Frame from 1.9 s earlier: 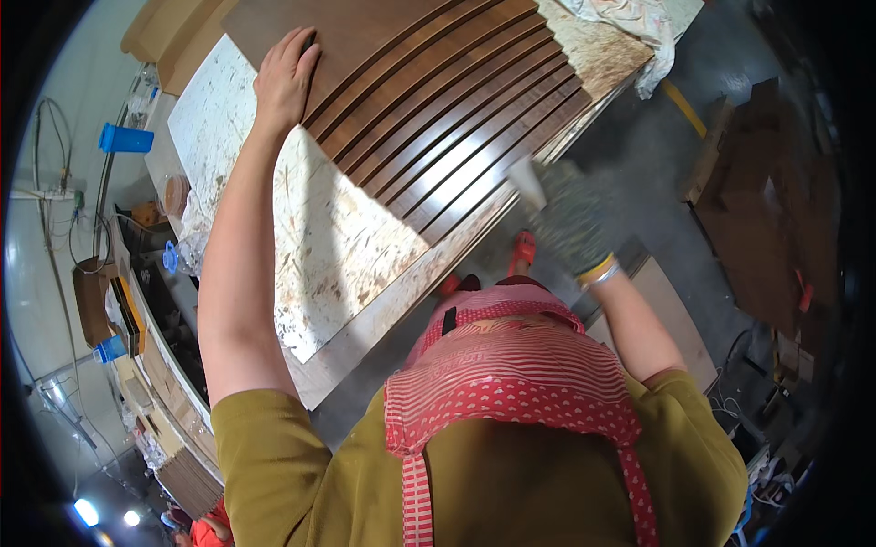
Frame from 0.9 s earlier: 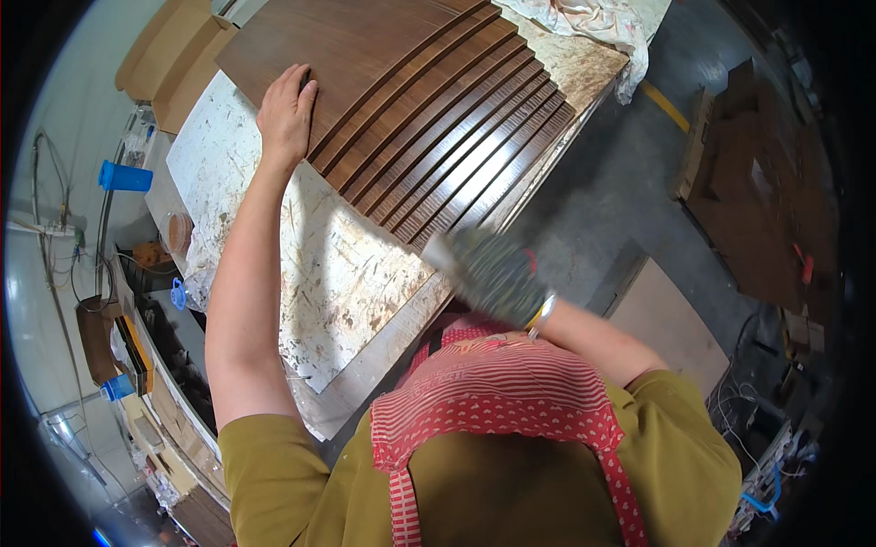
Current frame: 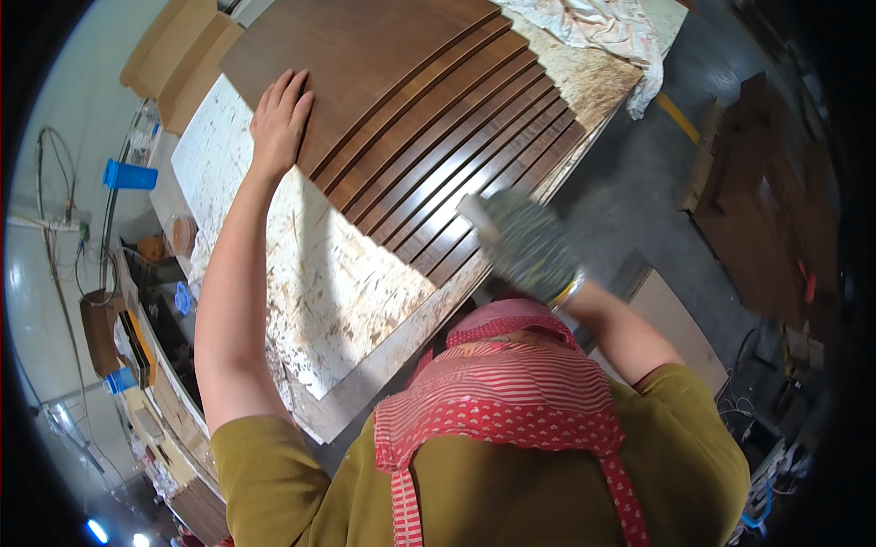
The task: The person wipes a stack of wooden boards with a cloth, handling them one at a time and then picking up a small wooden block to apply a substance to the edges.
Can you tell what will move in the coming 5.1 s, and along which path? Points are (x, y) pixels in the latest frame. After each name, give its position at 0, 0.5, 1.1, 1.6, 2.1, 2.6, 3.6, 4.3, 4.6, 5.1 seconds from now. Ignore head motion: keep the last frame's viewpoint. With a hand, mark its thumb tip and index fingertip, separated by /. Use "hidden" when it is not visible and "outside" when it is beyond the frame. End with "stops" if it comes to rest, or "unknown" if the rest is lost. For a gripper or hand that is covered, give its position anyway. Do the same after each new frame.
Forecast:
small grey sanding block: (475, 215) (590, 110) (406, 281) (550, 101) (505, 148) (466, 156) (372, 251) (342, 226) (489, 81) (423, 105)
right hand: (482, 234)/(482, 210) (588, 120)/(600, 97) (417, 292)/(407, 266) (552, 118)/(563, 90) (510, 165)/(516, 133) (470, 154)/(485, 158) (390, 267)/(375, 232) (362, 244)/(361, 217) (494, 96)/(509, 66) (433, 123)/(435, 92)

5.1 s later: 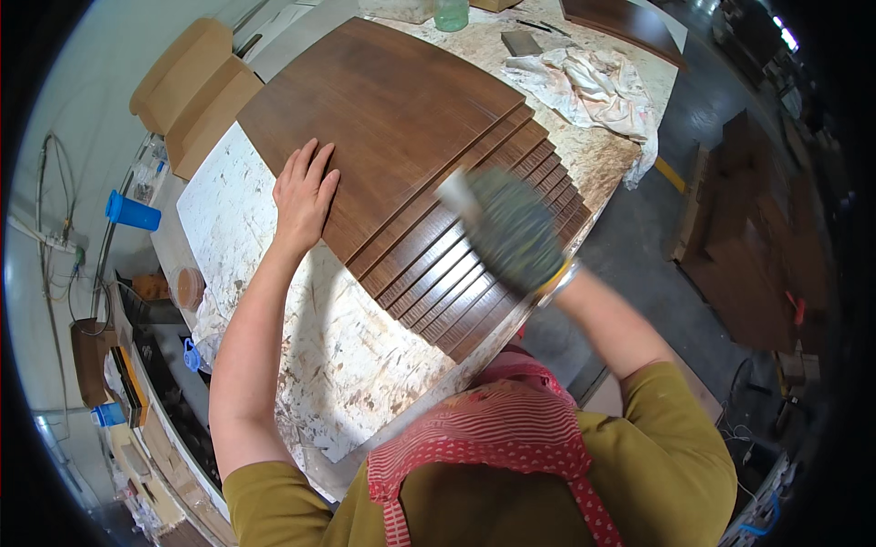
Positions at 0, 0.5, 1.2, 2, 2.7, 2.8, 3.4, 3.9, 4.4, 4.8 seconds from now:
small grey sanding block: (458, 197) (550, 92) (340, 385) (273, 423) hidden hidden hidden hidden hidden hidden
stained white cloth: (591, 92) (591, 92) (591, 92) (591, 92) (591, 92) (591, 92) (598, 96) (652, 26) (612, 125) (581, 62)
left hand: (335, 174)/(327, 147) (323, 171)/(319, 146) (315, 191)/(316, 168) (230, 383)/(235, 366) (305, 176)/(292, 158) (303, 179)/(291, 160) (308, 174)/(295, 156) (308, 170)/(295, 151) (307, 180)/(304, 153) (326, 165)/(318, 142)
right hand: (465, 213)/(467, 182) (553, 104)/(562, 80) (346, 407)/(338, 369) (318, 426)/(294, 411) (598, 76)/(618, 48) (598, 71)/(620, 47) (618, 58)/(624, 45) (666, 37)/(661, 14) (562, 128)/(559, 114) (565, 86)/(541, 55)

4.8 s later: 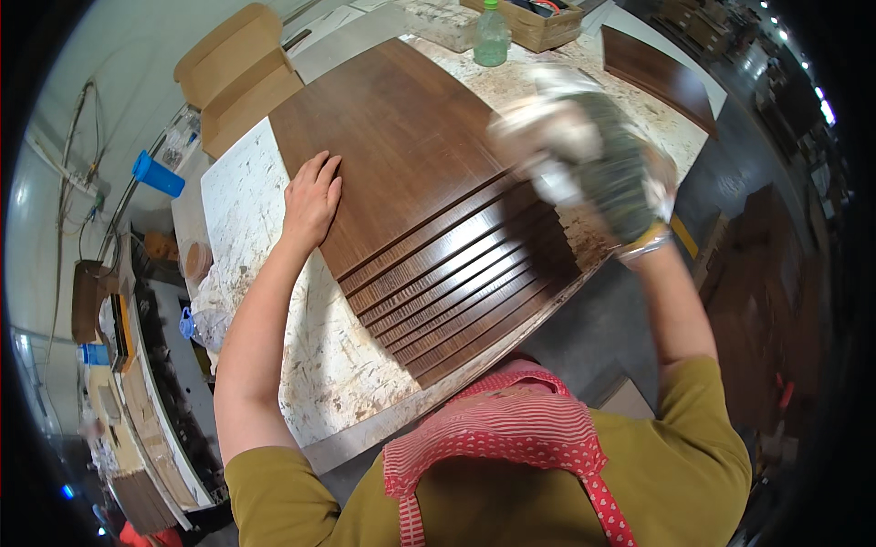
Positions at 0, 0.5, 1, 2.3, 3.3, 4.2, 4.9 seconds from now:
stained white cloth: (568, 144) (599, 205) (574, 194) (387, 287) (592, 244) (521, 294) (579, 300)
left hand: (337, 184)/(333, 160) (342, 177)/(340, 152) (346, 182)/(344, 157) (343, 186)/(340, 162) (340, 179)/(338, 153) (352, 173)/(351, 147) (341, 177)/(340, 151)
right hand: (563, 155)/(547, 118) (606, 174)/(612, 162) (554, 148)/(547, 143) (378, 317)/(369, 269) (588, 212)/(581, 196) (469, 280)/(471, 259) (594, 233)/(589, 220)

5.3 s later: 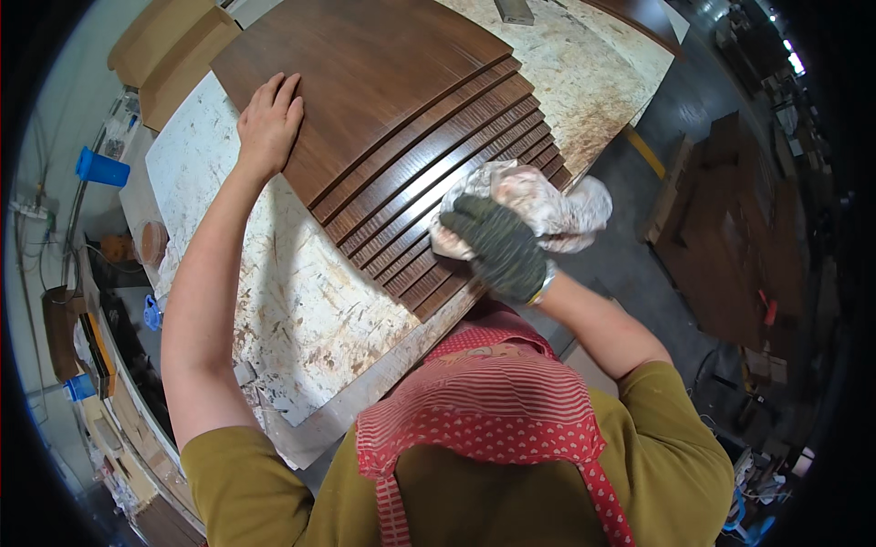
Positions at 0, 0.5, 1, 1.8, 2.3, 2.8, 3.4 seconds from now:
stained white cloth: (531, 208) (449, 282) (555, 201) (483, 230) (500, 240) (490, 237) (453, 286)
left hand: (299, 97)/(296, 72) (308, 90)/(303, 65) (297, 97)/(294, 72) (312, 91)/(307, 66) (311, 81)/(305, 55) (303, 85)/(298, 60) (309, 89)/(301, 66)
right hand: (475, 237)/(462, 204) (371, 334)/(363, 313) (553, 179)/(546, 152) (414, 254)/(398, 226) (483, 232)/(473, 204) (440, 275)/(433, 240) (412, 325)/(394, 305)

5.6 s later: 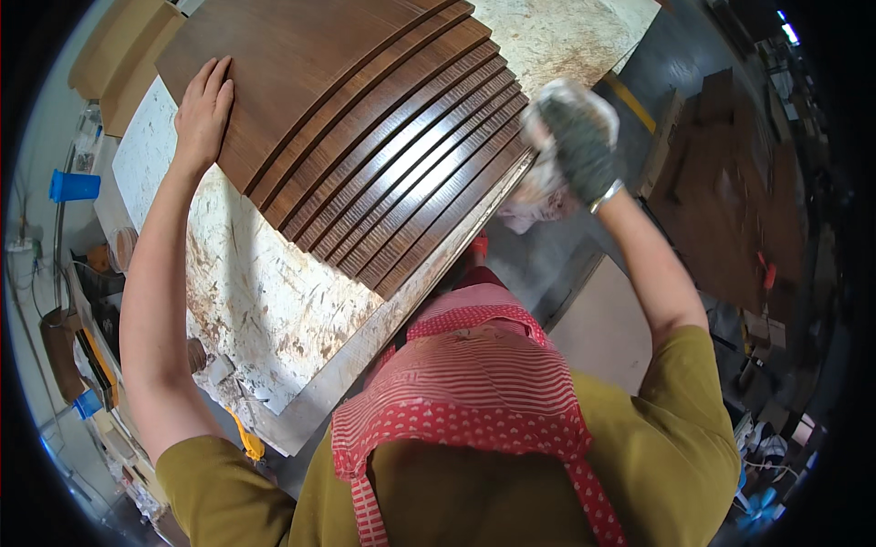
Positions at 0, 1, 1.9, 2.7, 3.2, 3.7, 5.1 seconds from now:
stained white cloth: (554, 153) (459, 245) (546, 188) (602, 69) (602, 27) (595, 28) (547, 26)
stack of brown wooden boards: (349, 116) (349, 116) (349, 116) (349, 116) (349, 116) (349, 116) (334, 94)
left hand: (229, 79)/(228, 54) (244, 69)/(236, 49) (239, 73)/(233, 49) outside/(570, 8) outside outside (215, 96)/(200, 104)
right hand: (567, 135)/(552, 108) (420, 306)/(400, 274) (584, 123)/(576, 106) (638, 13)/outside outside outside outside

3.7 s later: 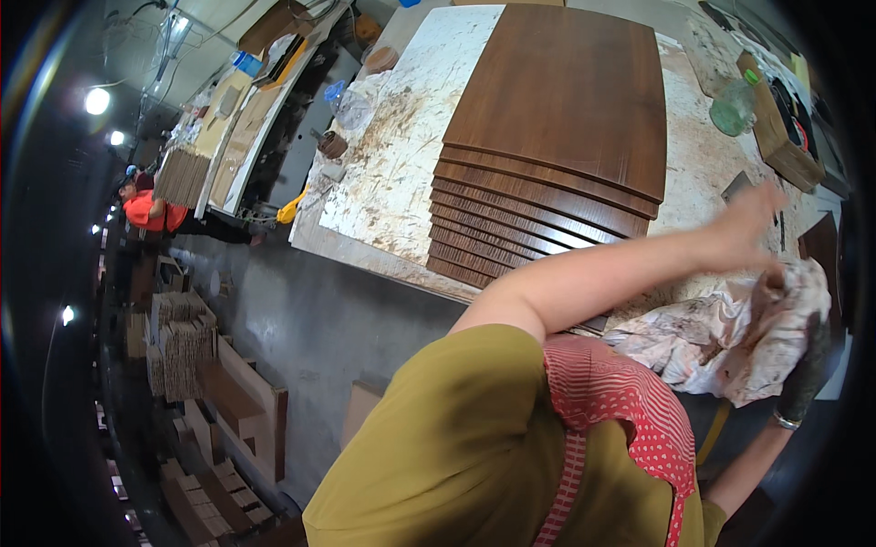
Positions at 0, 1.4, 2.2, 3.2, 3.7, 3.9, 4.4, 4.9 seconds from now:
stained white cloth: (725, 332) (699, 288) stops
stack of brown wooden boards: (554, 137) (557, 172) (571, 149) (574, 180) (566, 196) stops
left hand: (776, 257)/(774, 214) (498, 79)/(494, 67) (495, 109)/(484, 91) (557, 37)/(551, 52) (541, 44)/(545, 68) (523, 44)/(528, 68) (518, 69)/(526, 77) (504, 78)/(512, 83)
right hand: (808, 334)/(818, 314) (746, 199)/(761, 172) (657, 157)/(655, 157) (642, 283)/(653, 288) (628, 327)/(647, 324) (615, 363)/(621, 358) (544, 330)/(558, 338) (544, 338)/(561, 339)

